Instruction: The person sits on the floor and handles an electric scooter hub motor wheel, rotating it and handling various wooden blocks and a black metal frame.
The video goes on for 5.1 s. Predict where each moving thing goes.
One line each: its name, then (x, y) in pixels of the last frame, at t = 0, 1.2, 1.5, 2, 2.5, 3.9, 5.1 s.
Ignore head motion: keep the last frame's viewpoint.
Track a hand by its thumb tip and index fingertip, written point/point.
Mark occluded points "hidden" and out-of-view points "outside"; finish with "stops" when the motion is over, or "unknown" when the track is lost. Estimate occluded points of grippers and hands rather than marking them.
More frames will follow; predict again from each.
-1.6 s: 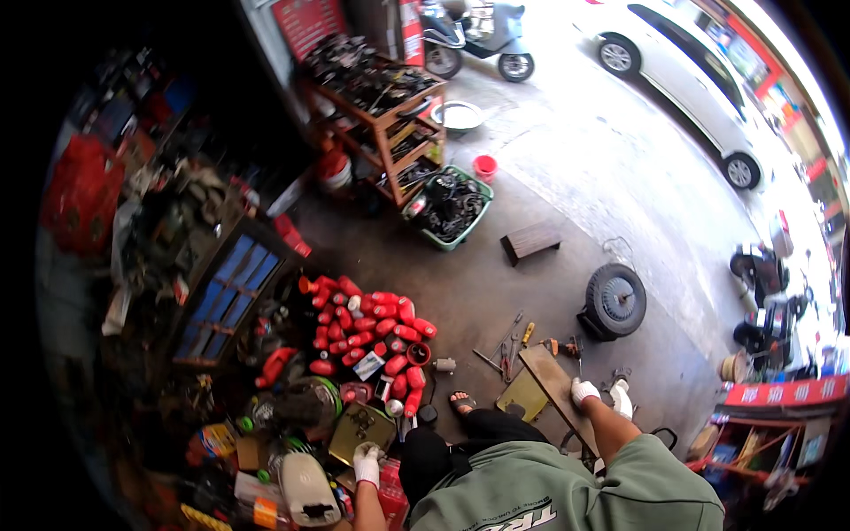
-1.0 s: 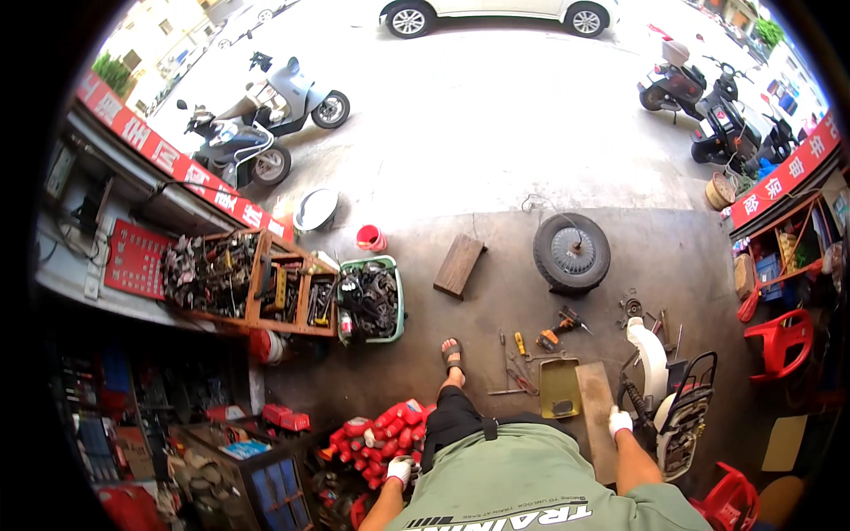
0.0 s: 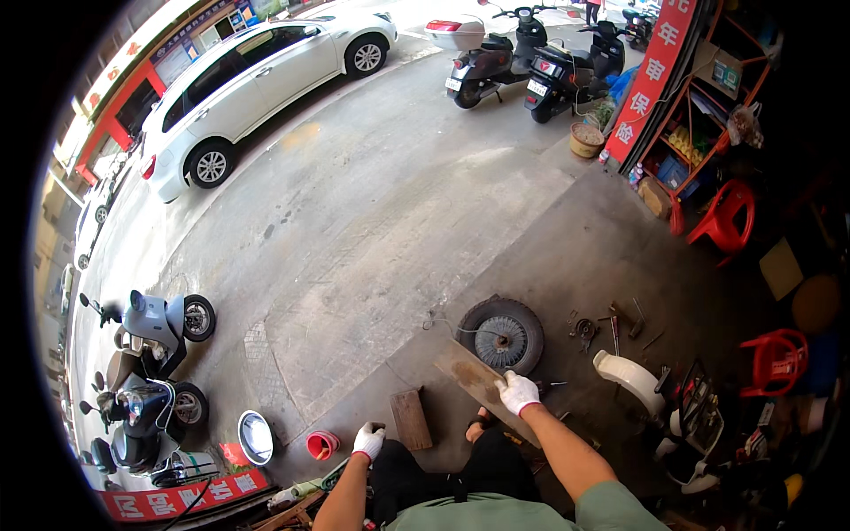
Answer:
hub motor wheel with tire and cable: (501, 340) (501, 340) (501, 340) (501, 340) (509, 350) (466, 352) (428, 373)
flat wooden plank: (489, 389) (426, 378) (428, 376) (431, 375) (442, 386) hidden hidden
low brown wooden stool: (412, 418) (431, 451) (428, 458) (434, 443) stops
left hand: (386, 429)/(386, 427) (422, 450)/(414, 449) (430, 463)/(428, 463) (450, 409)/(441, 413) (452, 376)/(448, 373) (411, 347)/(412, 345) (381, 366)/(382, 366)
right hand: (500, 383)/(511, 383) (442, 389)/(446, 383) (444, 387)/(447, 382) (443, 384)/(448, 379) (510, 361)/(515, 354) (518, 346)/(519, 339) (464, 360)/(467, 357)

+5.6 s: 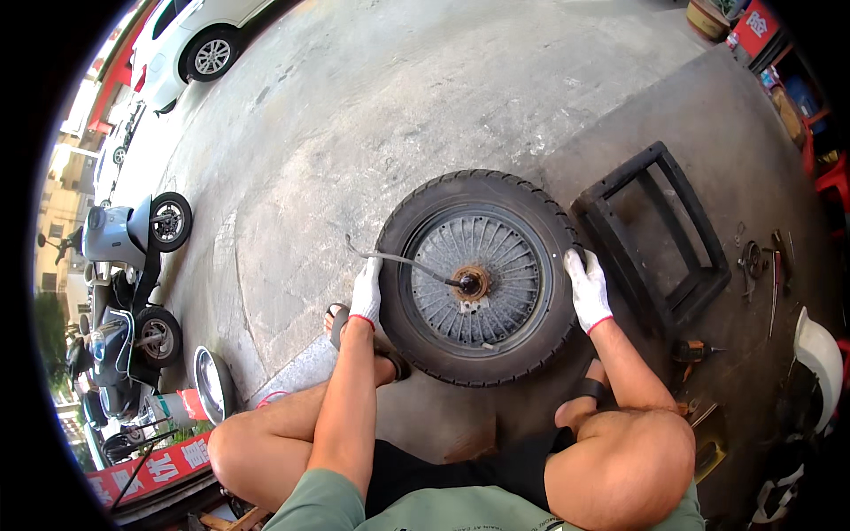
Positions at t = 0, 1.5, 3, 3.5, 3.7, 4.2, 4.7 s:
hub motor wheel with tire and cable: (475, 279) (476, 266) (477, 274) (460, 267) (445, 261) (439, 256) (469, 278)
left hand: (373, 255)/(381, 256) (342, 242)/(362, 246) (375, 244)/(392, 248) (373, 240)/(383, 254) (364, 235)/(372, 252) (367, 226)/(374, 246) (371, 254)/(387, 261)
right hand: (570, 251)/(572, 247) (603, 227)/(596, 225) (579, 246)/(578, 245) (561, 233)/(573, 235) (550, 222)/(568, 225) (555, 220)/(569, 227) (573, 248)/(575, 239)

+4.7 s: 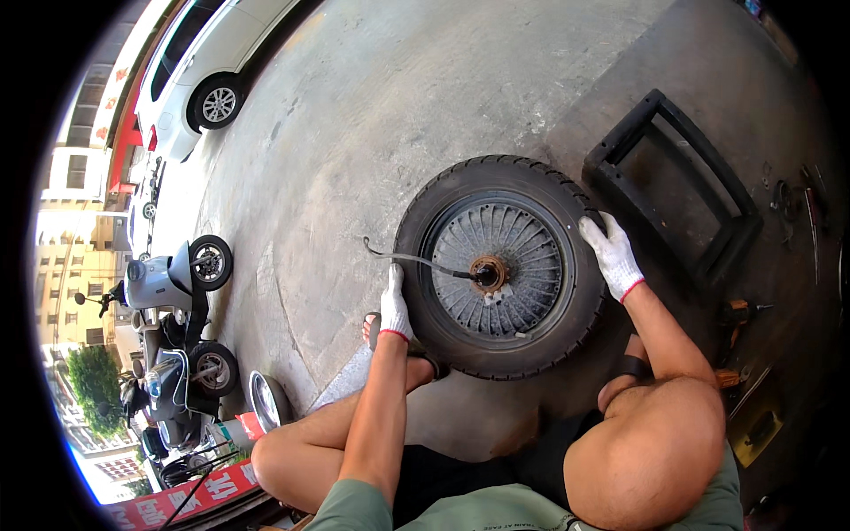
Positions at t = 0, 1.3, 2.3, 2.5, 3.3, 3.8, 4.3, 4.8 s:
hub motor wheel with tire and cable: (499, 268) (509, 256) (508, 255) (494, 239) (511, 261) (516, 260) (511, 253) (513, 268)
left hand: (391, 260)/(411, 264) (377, 253)/(402, 257) (382, 264)/(404, 265) (339, 267)/(372, 264) (413, 265)/(420, 268) (418, 261)/(423, 261) (419, 257)/(428, 262) (418, 282)/(424, 282)
right hand: (583, 218)/(587, 209) (611, 203)/(612, 193) (603, 194)/(607, 189) (617, 167)/(614, 161) (599, 220)/(602, 221) (600, 223)/(607, 223) (605, 198)/(616, 185) (602, 226)/(605, 212)

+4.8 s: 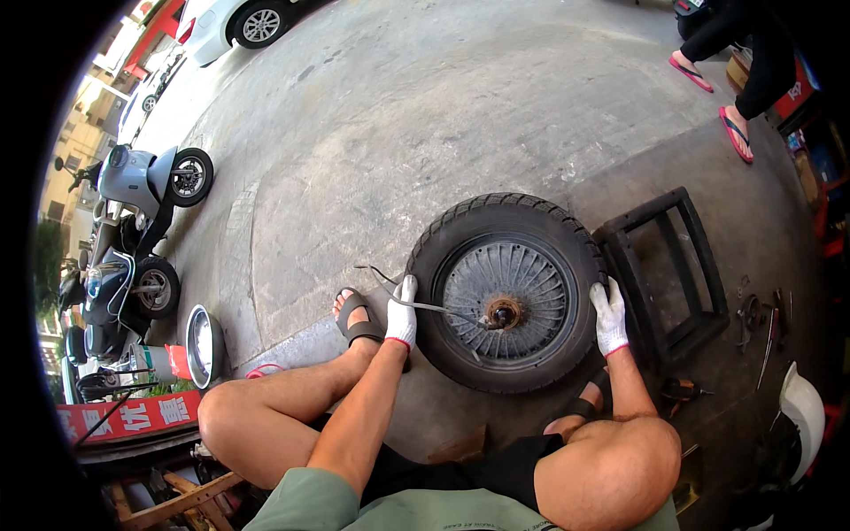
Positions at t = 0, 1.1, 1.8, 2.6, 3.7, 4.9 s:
hub motor wheel with tire and cable: (505, 295) (504, 288) (477, 211) (511, 276) stops
left hand: (410, 276)/(411, 277) (405, 252)/(415, 259) (301, 155)/(325, 167) (422, 237)/(414, 243) (425, 239)/(417, 246) (446, 222)/(429, 222)
right hand: (597, 285)/(601, 274) (594, 281)/(595, 276) (653, 198)/(641, 200) (603, 270)/(599, 266) (601, 286)/(601, 285) (609, 274)/(617, 262)

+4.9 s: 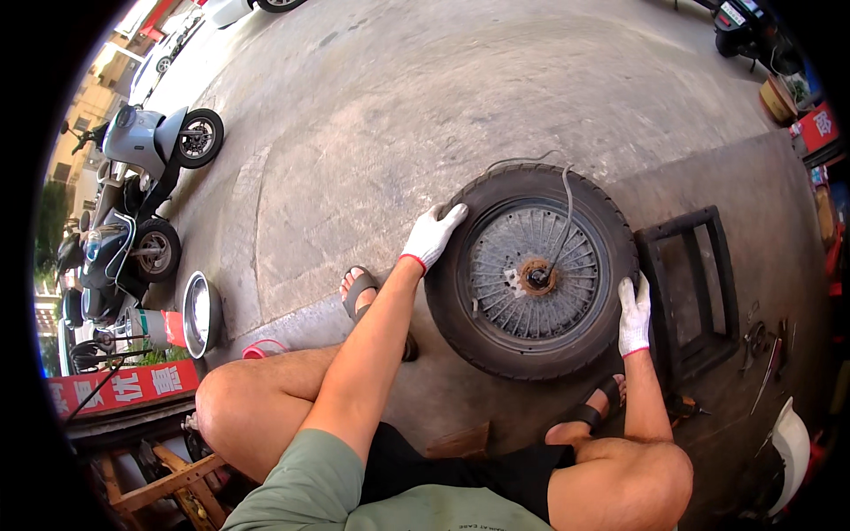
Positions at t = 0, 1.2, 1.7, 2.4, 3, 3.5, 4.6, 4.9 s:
hub motor wheel with tire and cable: (531, 272) (536, 230) (536, 279) (528, 273) (539, 261) (526, 266) stops
left hand: (465, 207)/(445, 205) (371, 178)/(389, 184) (411, 212)/(413, 219) (419, 226)/(422, 235) (395, 212)/(399, 218) (428, 227)/(421, 234) (439, 225)/(438, 227) (444, 229)/(440, 225)
right hand: (629, 282)/(637, 270) (665, 216)/(649, 218) (626, 285)/(632, 273) (628, 270)/(625, 261) (650, 280)/(651, 262) (620, 285)/(620, 276) (635, 274)/(623, 270) (631, 291)/(617, 282)

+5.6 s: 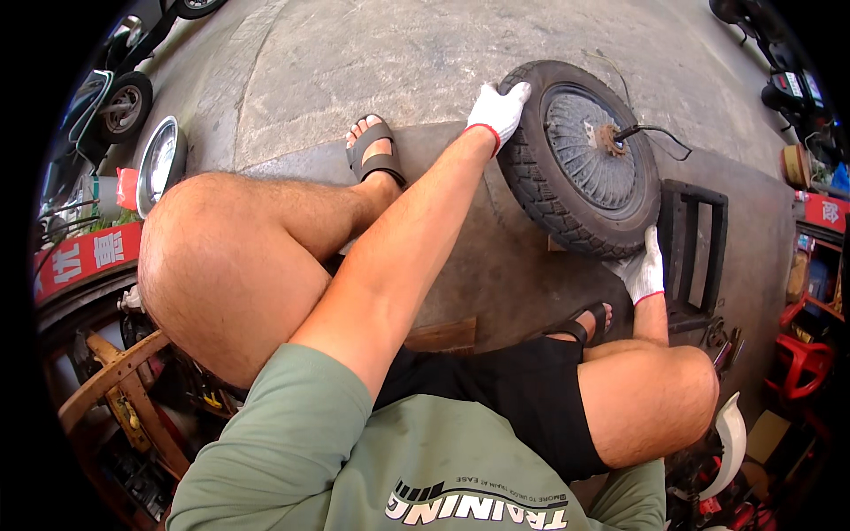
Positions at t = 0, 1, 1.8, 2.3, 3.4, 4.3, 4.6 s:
left hand: (524, 87)/(491, 87) (525, 90)/(490, 87) (490, 115)/(469, 109) (480, 113)/(459, 123) (543, 11)/outside (474, 83)/(465, 84) (484, 73)/(477, 71)
right hand: (653, 225)/(629, 223) (654, 229)/(628, 223) (644, 228)/(638, 222) (643, 225)/(647, 222) (660, 208)/(659, 216) (659, 193)/(664, 198) (656, 196)/(661, 207)

